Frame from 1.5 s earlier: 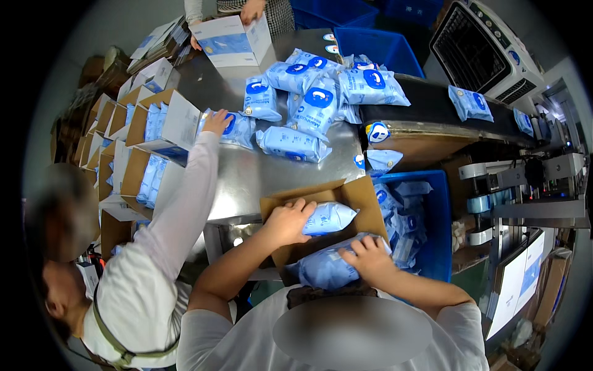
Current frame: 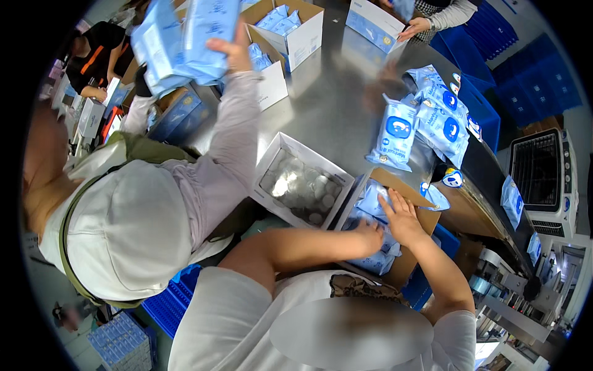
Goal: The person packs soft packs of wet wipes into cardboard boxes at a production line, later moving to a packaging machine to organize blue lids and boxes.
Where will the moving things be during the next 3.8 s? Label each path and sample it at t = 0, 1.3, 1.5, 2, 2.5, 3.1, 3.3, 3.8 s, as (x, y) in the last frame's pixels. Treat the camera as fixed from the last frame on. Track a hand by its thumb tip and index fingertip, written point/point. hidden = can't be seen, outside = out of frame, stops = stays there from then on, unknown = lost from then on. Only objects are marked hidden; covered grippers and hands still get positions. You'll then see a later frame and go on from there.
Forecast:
white and blue cardboard box: (387, 227) (387, 227) (387, 227) (385, 229) (394, 179) (274, 83) (285, 82) hidden
white and blue cardboard box: (469, 365) (469, 365) (469, 365) (469, 365) (469, 365) (469, 365) (469, 365) outside
blue wet wipes pack: (375, 202) (384, 203) (384, 203) (380, 196) (368, 158) (271, 69) hidden hidden
blue wet wipes pack: (369, 227) (371, 230) (371, 230) (373, 228) (387, 183) (274, 84) hidden hidden
left hand: (366, 245)/(379, 237) (369, 216)/(375, 207) (370, 221)/(383, 213) (364, 216)/(367, 211) (315, 240)/(319, 226) (313, 250)/(318, 233) (314, 237)/(322, 217) (317, 202)/(325, 176)
right hand: (394, 222)/(389, 196) (396, 225)/(397, 214) (391, 237)/(395, 222) (377, 268)/(386, 262) (420, 225)/(430, 201) (287, 111)/(301, 101) (374, 151)/(377, 139) (435, 362)/(451, 361)

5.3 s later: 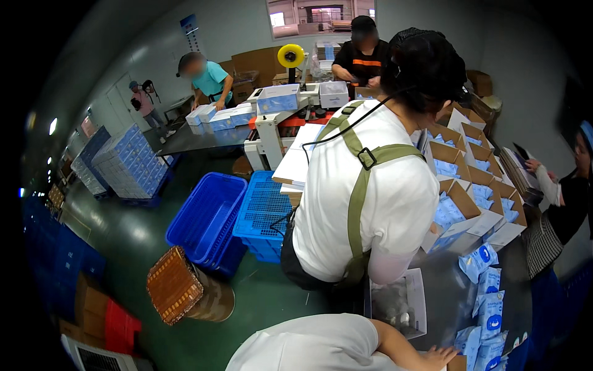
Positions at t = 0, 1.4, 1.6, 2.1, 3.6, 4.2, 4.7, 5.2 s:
white and blue cardboard box: (454, 364) outside (417, 369) (419, 365) stops
blue wet wipes pack: hidden (474, 352) (474, 352) (485, 339) (383, 362) stops
blue wet wipes pack: hidden hidden hidden hidden (487, 353) (500, 344) outside (406, 342)
blue wet wipes pack: hidden hidden hidden hidden (442, 357) outside outside outside
left hand: outside/(458, 351) (425, 327)/(419, 344) (441, 339)/(443, 330) (438, 341)/(439, 330) (491, 357)/(504, 343) (492, 351)/(508, 331) (417, 370)/(440, 367) (400, 358)/(423, 352)
right hand: outside outside outside (466, 355)/(493, 347) (430, 367)/(446, 363) outside outside outside

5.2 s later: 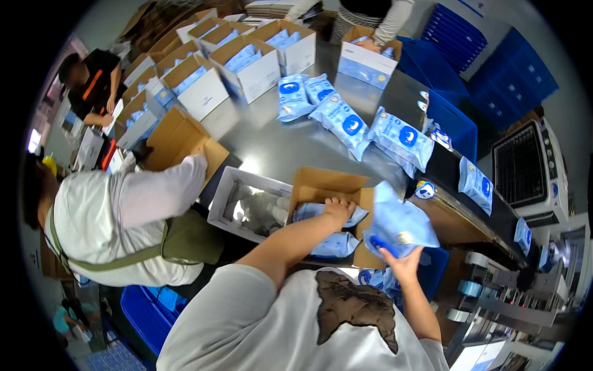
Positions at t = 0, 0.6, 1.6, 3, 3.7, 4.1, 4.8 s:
white and blue cardboard box: (332, 218) (332, 218) (332, 218) (377, 214) (335, 165) (254, 110) hidden
blue wet wipes pack: (329, 245) (329, 245) (329, 245) (371, 240) (350, 188) hidden hidden
blue wet wipes pack: (326, 214) (349, 202) (349, 204) (364, 190) (319, 158) hidden hidden
blue wet wipes pack: (398, 225) (337, 225) (330, 225) (367, 214) (337, 173) hidden hidden
left hand: (340, 229)/(350, 204) (359, 272)/(367, 254) (289, 207)/(294, 203) (302, 240)/(299, 220) (294, 254)/(298, 242) (294, 252)/(297, 240) (336, 274)/(350, 266)
right hand: (382, 251)/(403, 231) (353, 219)/(350, 187) (330, 219)/(328, 208) (385, 248)/(383, 241) (369, 188)/(377, 170) (292, 146)/(293, 140) outside

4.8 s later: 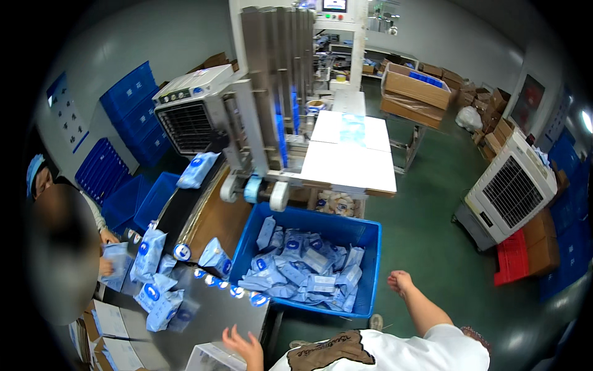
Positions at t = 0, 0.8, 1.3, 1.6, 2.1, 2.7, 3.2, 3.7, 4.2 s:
stack of blue lids: hidden (413, 77) (413, 77) (413, 77) (413, 77) (412, 76) (420, 71) (438, 74) (441, 77)
left hand: (251, 334)/(237, 325) (412, 153)/(412, 138) (413, 92)/(408, 88) (413, 76)/(407, 77) (400, 74)/(397, 83) (411, 78)/(408, 83) (417, 75)/(419, 83) (415, 77)/(415, 88) (418, 75)/(416, 81)
right hand: (392, 273)/(392, 271) (448, 224)/(447, 222) (450, 138)/(448, 136) (459, 119)/(459, 117) (433, 91)/(434, 88) (432, 86)/(431, 84) (418, 84)/(414, 76) (436, 85)/(444, 76) (441, 83)/(450, 79)

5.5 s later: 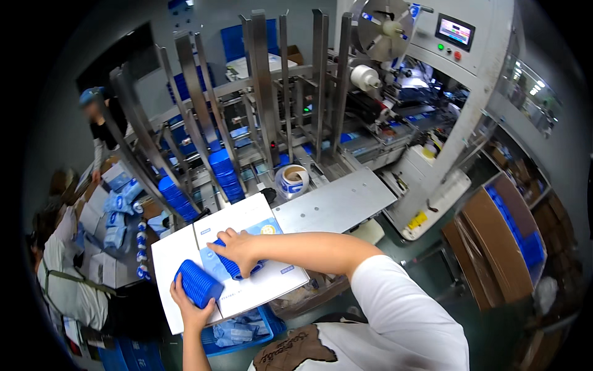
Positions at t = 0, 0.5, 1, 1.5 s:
left hand: (214, 301)/(179, 273) (215, 295)/(175, 269) (246, 283)/(240, 274) (256, 285)/(248, 280)
right hand: (249, 275)/(210, 241) (253, 268)/(227, 254) (258, 272)/(244, 253) (260, 273)/(250, 247)

